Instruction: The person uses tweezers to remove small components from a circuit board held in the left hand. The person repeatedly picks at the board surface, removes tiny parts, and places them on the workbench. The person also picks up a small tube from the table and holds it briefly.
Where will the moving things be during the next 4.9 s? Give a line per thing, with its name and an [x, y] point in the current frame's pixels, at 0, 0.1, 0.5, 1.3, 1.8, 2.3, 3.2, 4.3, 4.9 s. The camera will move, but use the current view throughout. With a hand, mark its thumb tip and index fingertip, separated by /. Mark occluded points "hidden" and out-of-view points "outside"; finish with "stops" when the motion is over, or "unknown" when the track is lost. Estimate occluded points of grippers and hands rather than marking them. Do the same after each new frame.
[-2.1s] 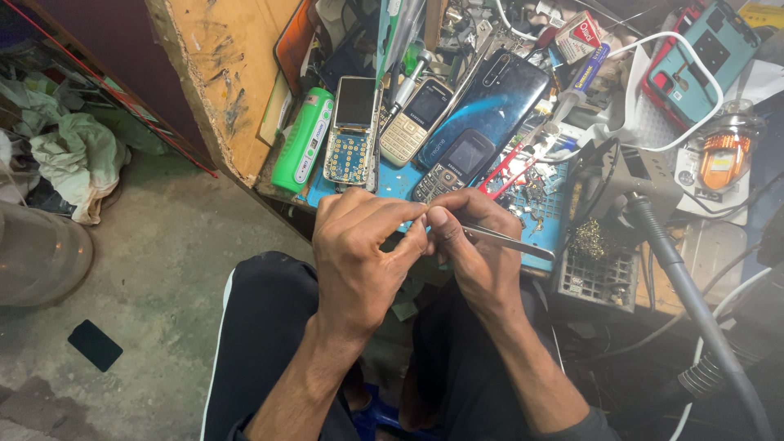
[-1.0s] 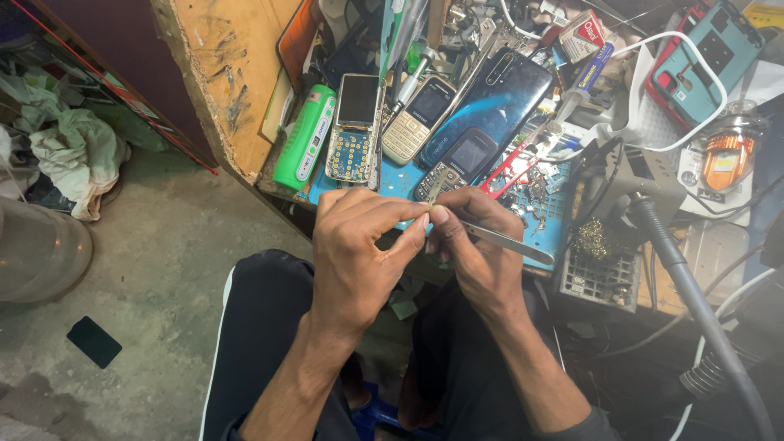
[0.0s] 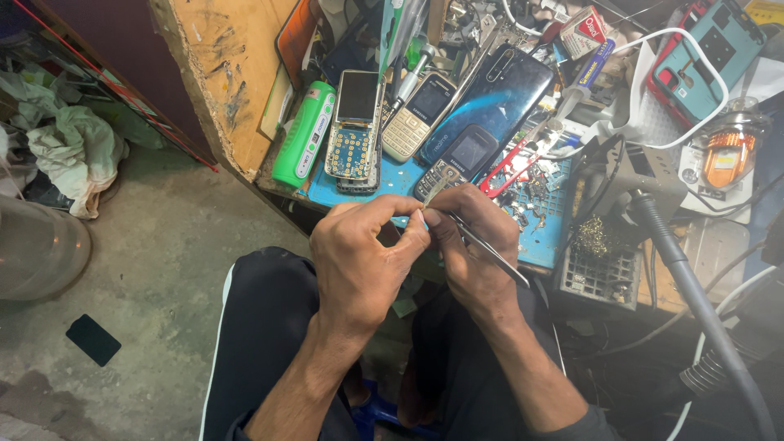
right hand: [423, 211]/[430, 214] [422, 211]/[429, 214] [425, 208]/[430, 210] [422, 210]/[430, 209] [427, 207]/[436, 209] [430, 207]/[432, 212] [428, 208]/[433, 218] [443, 205]/[436, 214] [431, 206]/[433, 213]

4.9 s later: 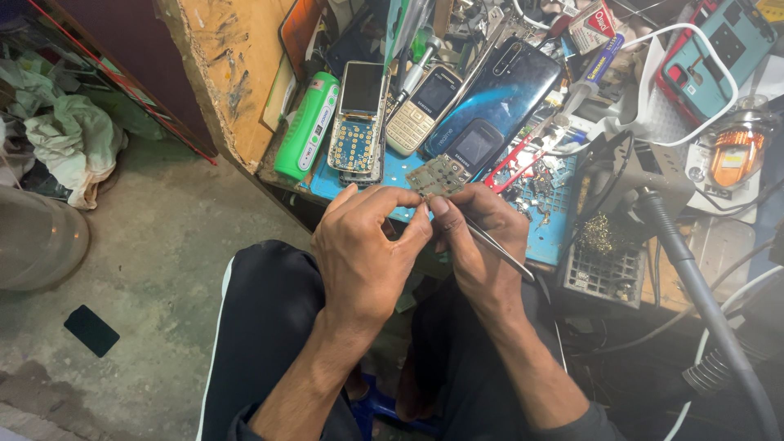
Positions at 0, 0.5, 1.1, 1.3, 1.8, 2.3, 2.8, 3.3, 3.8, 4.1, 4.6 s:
small cream circuit board: [439, 178] [439, 178] [457, 170] [457, 172] [454, 172] [448, 179] [424, 189] [436, 195] [428, 202] [423, 199] [426, 196]
metal tweezers: [492, 245] [496, 244] [515, 238] [514, 239] [511, 239] [516, 239] [524, 235] [522, 235] [519, 235] [520, 235] [514, 241]
left hand: [430, 209]/[416, 204] [434, 209]/[418, 207] [406, 204]/[401, 200] [397, 206]/[389, 200] [387, 207]/[381, 203] [404, 186]/[390, 175] [408, 193]/[393, 174] [411, 197]/[407, 191] [411, 199]/[401, 180] [404, 195]/[393, 180] [399, 191]/[394, 180]
right hand: [433, 200]/[435, 207] [438, 200]/[436, 210] [461, 190]/[452, 203] [461, 191]/[452, 203] [460, 191]/[451, 206] [460, 198]/[449, 212] [469, 197]/[445, 203] [462, 197]/[448, 206] [459, 200]/[444, 211] [467, 196]/[446, 211] [454, 207]/[440, 215]

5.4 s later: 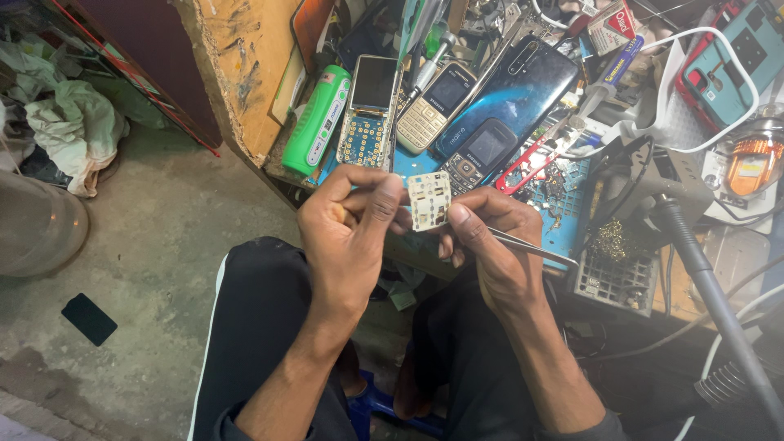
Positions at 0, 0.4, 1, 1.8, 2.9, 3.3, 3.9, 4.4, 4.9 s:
small cream circuit board: [429, 201] [414, 200] [359, 183] [350, 185] [367, 179] [378, 179] [383, 180] stops
metal tweezers: [522, 245] [515, 246] [552, 199] [443, 94] [415, 103] stops
syringe tube with purple label: [609, 78] [609, 78] [609, 78] [609, 78] [609, 78] [609, 78] [598, 75] [588, 73] [585, 47]
left hand: [397, 181]/[395, 180] [410, 194]/[401, 173] [353, 175]/[349, 161] [339, 175]/[340, 157] [356, 172]/[357, 153] [368, 171]/[367, 155] [372, 172]/[373, 153] stops
right hand: [460, 210]/[445, 216] [455, 211]/[443, 215] [510, 182]/[523, 174] [435, 105]/[449, 56] [467, 84]/[478, 65] [522, 98]/[587, 66] [536, 116]/[579, 86] [537, 121]/[561, 85] [527, 90]/[545, 66]

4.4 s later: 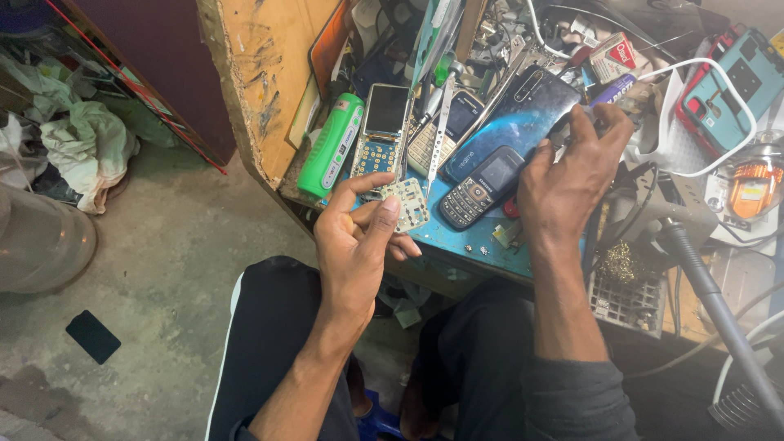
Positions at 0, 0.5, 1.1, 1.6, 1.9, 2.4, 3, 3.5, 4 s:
small cream circuit board: [403, 205] [402, 207] [399, 210] [389, 207] [368, 211] [365, 217] [385, 214] [374, 216] [377, 218]
syringe tube with purple label: [597, 104] [596, 83] [476, 89] [390, 166] [377, 172] [379, 179] [430, 193] [447, 191] [457, 207]
left hand: [396, 198]/[394, 178] [393, 200]/[391, 179] [387, 202]/[402, 186] [376, 200]/[390, 182] [348, 188]/[375, 188] [352, 193]/[372, 188] [384, 203]/[393, 198] [398, 206]/[397, 188] [397, 205]/[400, 187]
right hand: [547, 147]/[570, 114] [541, 120]/[558, 98] [552, 105]/[545, 94] [454, 131]/[434, 132] [443, 137]/[417, 130] [391, 187]/[399, 150] [558, 194]/[463, 175] [542, 190]/[463, 153] [588, 209]/[478, 190]

